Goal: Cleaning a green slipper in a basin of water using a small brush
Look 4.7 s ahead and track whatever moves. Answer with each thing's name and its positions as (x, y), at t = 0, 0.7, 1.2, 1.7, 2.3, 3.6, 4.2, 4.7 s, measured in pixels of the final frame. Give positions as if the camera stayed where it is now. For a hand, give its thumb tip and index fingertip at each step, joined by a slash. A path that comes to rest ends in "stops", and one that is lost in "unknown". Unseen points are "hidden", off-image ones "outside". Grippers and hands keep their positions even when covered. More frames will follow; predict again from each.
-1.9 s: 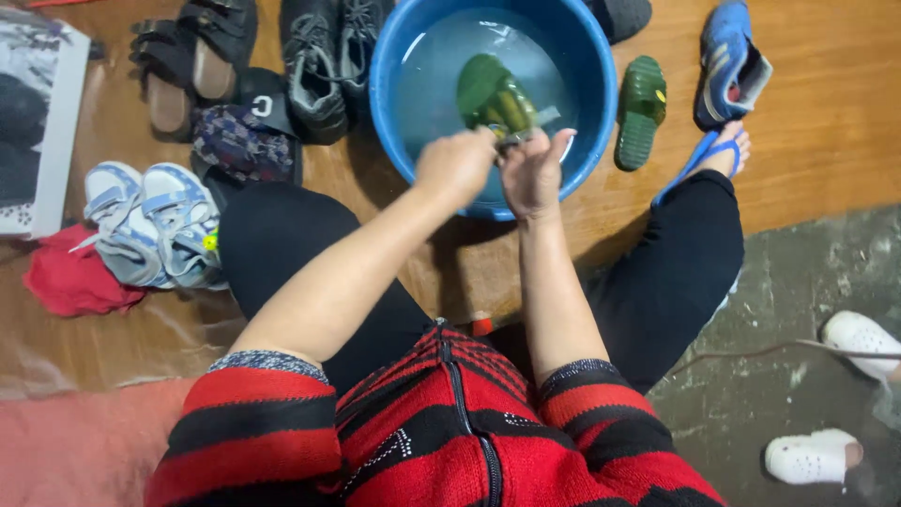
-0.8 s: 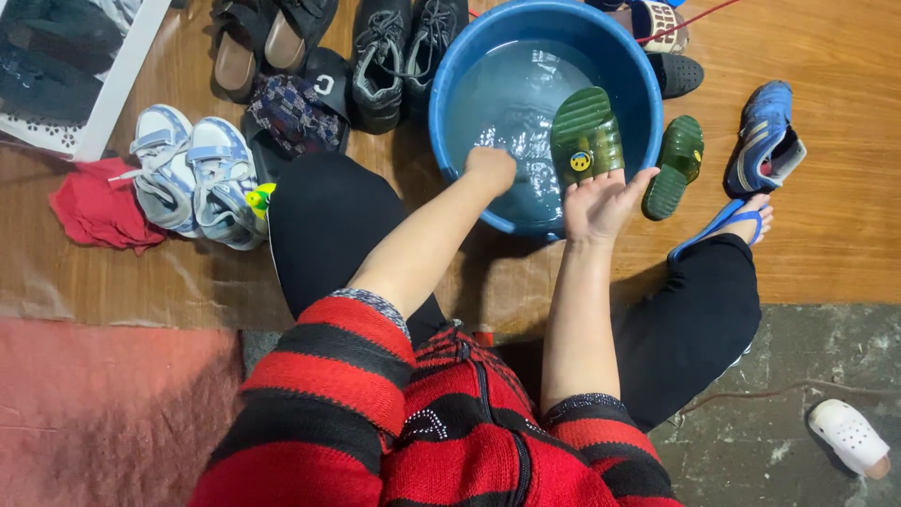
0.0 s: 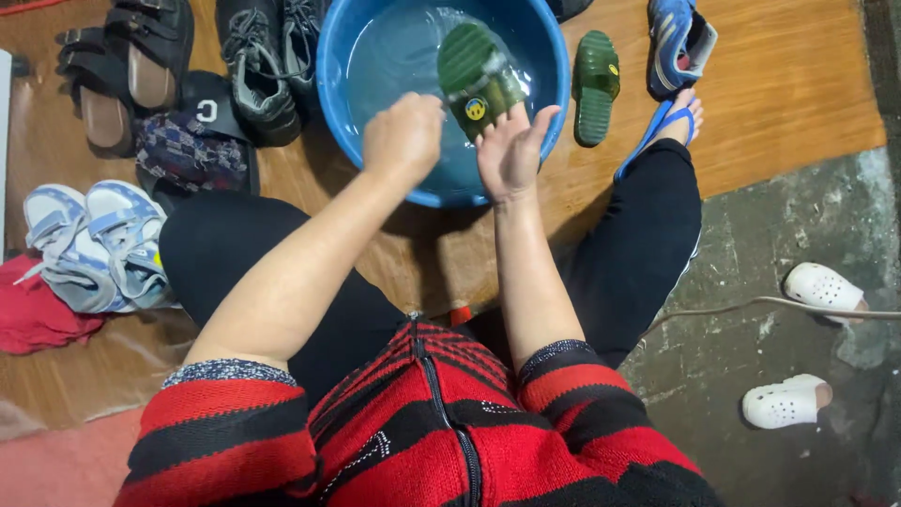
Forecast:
green slipper with smiley badge: (483, 90) (505, 98) (503, 98) (500, 96) (492, 80) (500, 87) (517, 86) (517, 86)
small black brush: (467, 85) (481, 103) (480, 111) (477, 100) (488, 93) (459, 89) (473, 96) (463, 97)
right hand: (564, 96)/(503, 64) (498, 121)/(479, 119) (472, 131)/(480, 143) (470, 130)/(471, 134) (578, 107)/(506, 79) (591, 114)/(520, 73) (607, 119)/(538, 72) (609, 120)/(539, 75)

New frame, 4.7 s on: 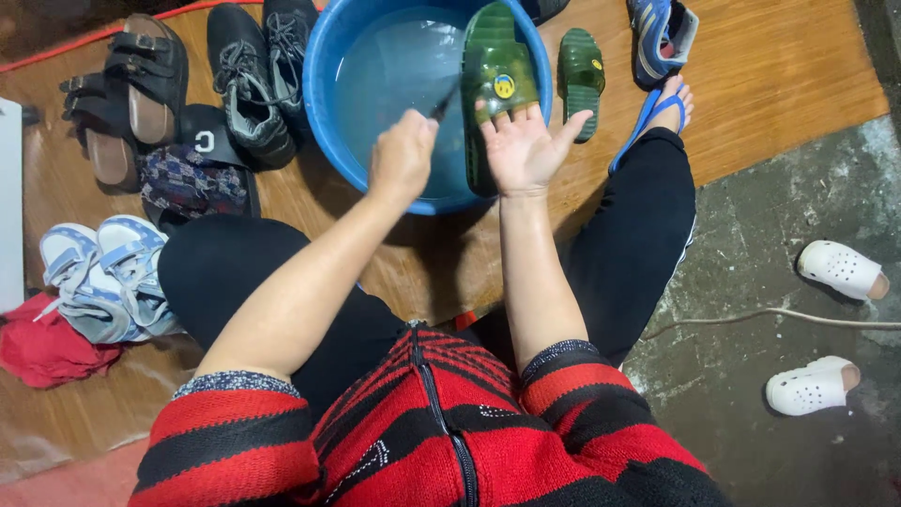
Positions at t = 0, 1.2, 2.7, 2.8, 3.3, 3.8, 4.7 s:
green slipper with smiley badge: (498, 87) (505, 86) (496, 94) (496, 91) (490, 92) (487, 93) (479, 97)
small black brush: (446, 103) (480, 129) (469, 103) (470, 104) (459, 101) (458, 104) (461, 115)
left hand: (433, 122)/(420, 137) (459, 147)/(448, 157) (439, 124)/(425, 130) (438, 122)/(424, 130) (421, 112)/(410, 123) (432, 117)/(410, 121) (433, 123)/(417, 127)
right hand: (592, 111)/(519, 75) (596, 106)/(537, 92) (476, 118)/(471, 123) (462, 123)/(470, 126) (439, 135)/(461, 116) (456, 132)/(456, 134) (444, 136)/(446, 116)

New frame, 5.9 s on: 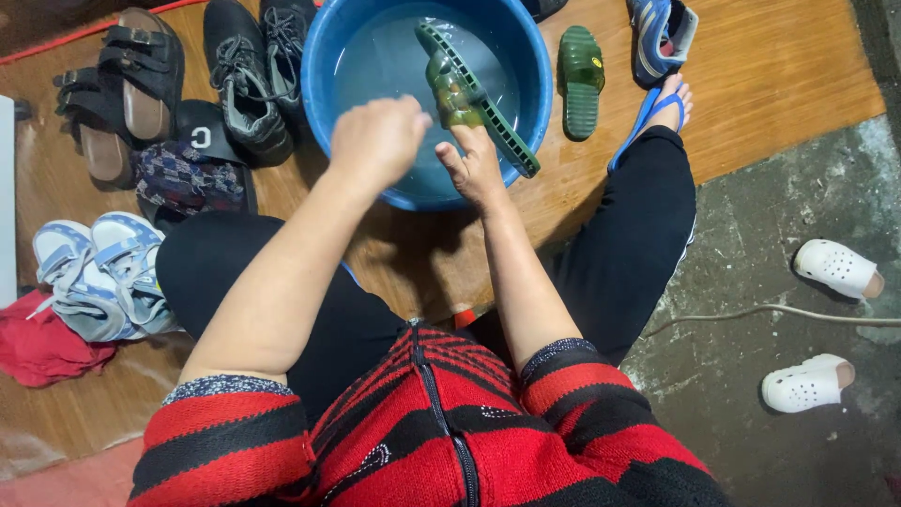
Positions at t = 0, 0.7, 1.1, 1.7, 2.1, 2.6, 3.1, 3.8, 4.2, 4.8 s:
green slipper with smiley badge: (470, 97) (463, 108) (458, 109) (445, 112) (417, 135) (509, 90) (489, 88) (494, 83) (490, 85) (471, 78)
small black brush: hidden (429, 94) (428, 95) (437, 107) (452, 93) (445, 90) (450, 88) (463, 83) (452, 75) (461, 88)
left hand: (426, 114)/(406, 125) (404, 106)/(380, 114) (404, 106)/(380, 110) (407, 116)/(384, 121) (422, 105)/(398, 110) (412, 108)/(387, 112) (418, 106)/(393, 109) (430, 104)/(407, 108) (423, 98)/(399, 102) (432, 110)/(410, 117)
right hand: (440, 147)/(446, 139) (428, 151)/(433, 127) (423, 149)/(427, 123) (418, 149)/(421, 133) (398, 170)/(400, 166) (485, 113)/(487, 102) (456, 123)/(461, 109) (449, 125)/(464, 128) (447, 127)/(465, 136) (456, 121)/(470, 80)

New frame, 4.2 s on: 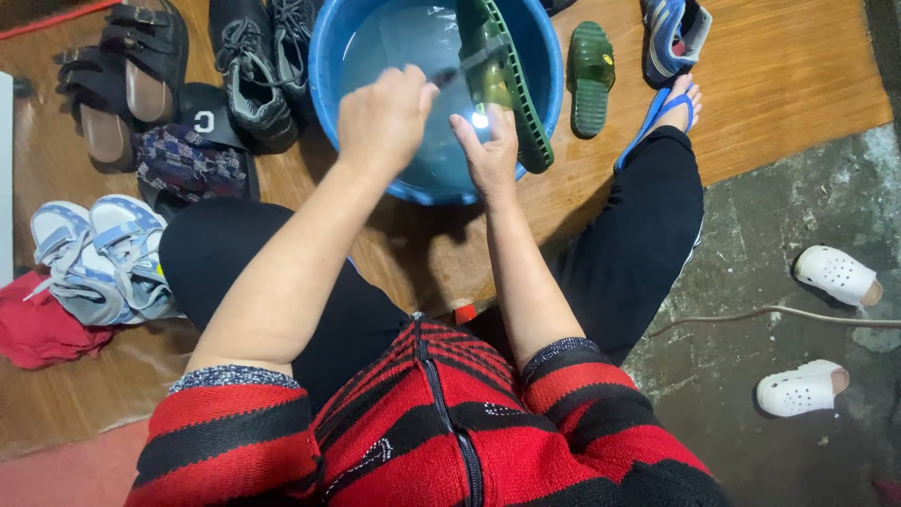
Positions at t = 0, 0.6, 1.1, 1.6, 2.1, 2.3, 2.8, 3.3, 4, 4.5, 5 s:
green slipper with smiley badge: (503, 77) (485, 70) (488, 78) (500, 76) (505, 78) (506, 82) (498, 84) (512, 84) (512, 101) (505, 88) (494, 98)
small black brush: (465, 66) (473, 80) (472, 82) (454, 75) (468, 90) (458, 69) (457, 63) (473, 105) (452, 77) (437, 57) (464, 83)
left hand: (434, 89)/(410, 92) (443, 101)/(421, 107) (445, 101)/(419, 103) (426, 94)/(403, 101) (442, 110)/(422, 117) (431, 93)/(412, 106) (429, 89)/(413, 104) (457, 120)/(441, 134) (400, 150)/(403, 151) (406, 85)/(395, 80) (431, 101)/(412, 101)
right hand: (457, 119)/(475, 129) (468, 113)/(483, 72) (551, 100)/(509, 66) (567, 99)/(519, 62) (568, 96)/(526, 69) (564, 94)/(525, 75) (560, 95)/(517, 74) (572, 96)/(533, 75) (544, 104)/(529, 95) (521, 96)/(515, 92) (518, 91)/(510, 86)

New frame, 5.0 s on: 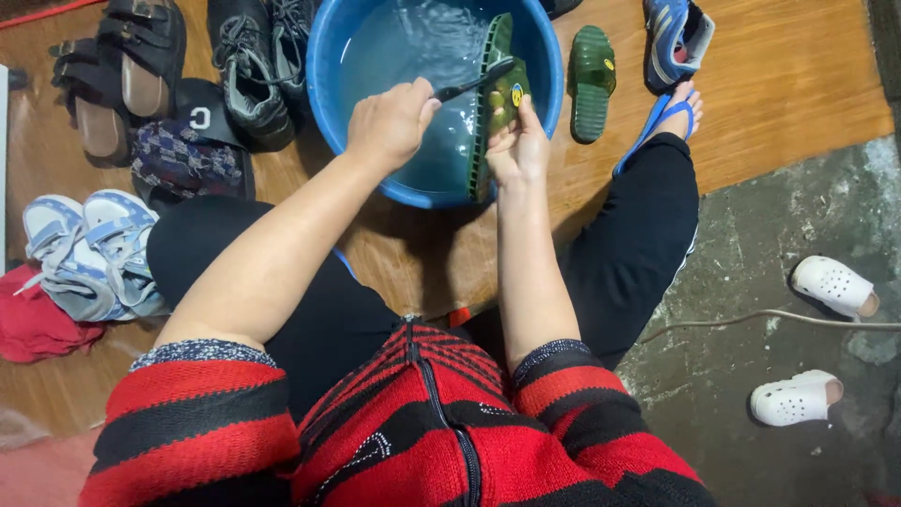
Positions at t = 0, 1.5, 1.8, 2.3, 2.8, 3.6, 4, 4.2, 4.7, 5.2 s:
green slipper with smiley badge: (498, 101) (468, 106) (438, 106) (442, 103) (433, 86) (376, 43) (373, 47) (386, 55) (383, 54) (367, 53)
small black brush: (469, 86) (469, 97) (483, 127) (479, 125) (483, 95) (474, 143) (452, 53) (402, 78) (407, 85) (426, 84)
left hand: (436, 104)/(416, 103) (436, 128)/(429, 127) (454, 172)/(451, 160) (422, 78)/(416, 97) (430, 88)/(433, 75) (340, 4)/(372, 10) outside/(357, 5) (336, 0)/(390, 11) outside/(377, 7) outside/(351, 20)
right hand: (523, 95)/(515, 90) (490, 95)/(486, 98) (442, 113)/(447, 96) (458, 136)/(453, 86) (462, 108)/(436, 70) (502, 151)/(487, 135) (464, 86)/(461, 67) (427, 105)/(414, 87) (432, 111)/(425, 101) (444, 109)/(437, 98)

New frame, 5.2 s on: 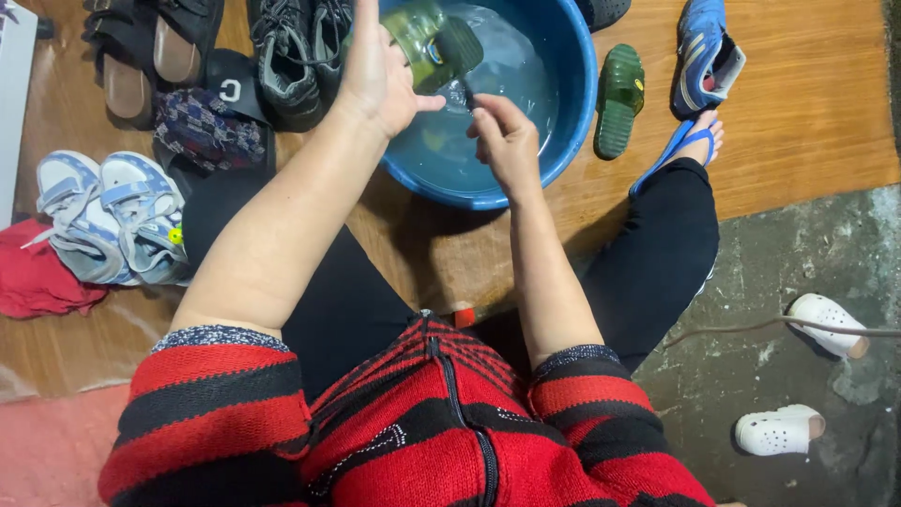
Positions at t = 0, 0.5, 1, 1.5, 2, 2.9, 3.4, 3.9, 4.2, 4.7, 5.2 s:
green slipper with smiley badge: (414, 48) (415, 43) (420, 31) (435, 33) (434, 56) (443, 60) (430, 47) (445, 37) (445, 23) (456, 28) (447, 42)
small black brush: (463, 85) (458, 87) (467, 87) (462, 101) (478, 98) (503, 98) (478, 93) (495, 85) (503, 75) (514, 84) (502, 83)
left hand: outside/(399, 12) outside/(389, 8) outside outside outside/(435, 10) (421, 0)/outside outside (461, 82)/(468, 30) (454, 81)/(459, 59) (457, 83)/(451, 72) (456, 61)/(449, 35)
right hand: (478, 112)/(472, 100) (472, 117)/(468, 108) (474, 120)/(472, 108) (467, 118)/(457, 108) (481, 117)/(476, 109) (502, 109)/(497, 105) (484, 111)/(479, 102) (499, 99)/(492, 98) (514, 100)/(506, 92) (521, 104)/(510, 104) (505, 103)/(502, 94)

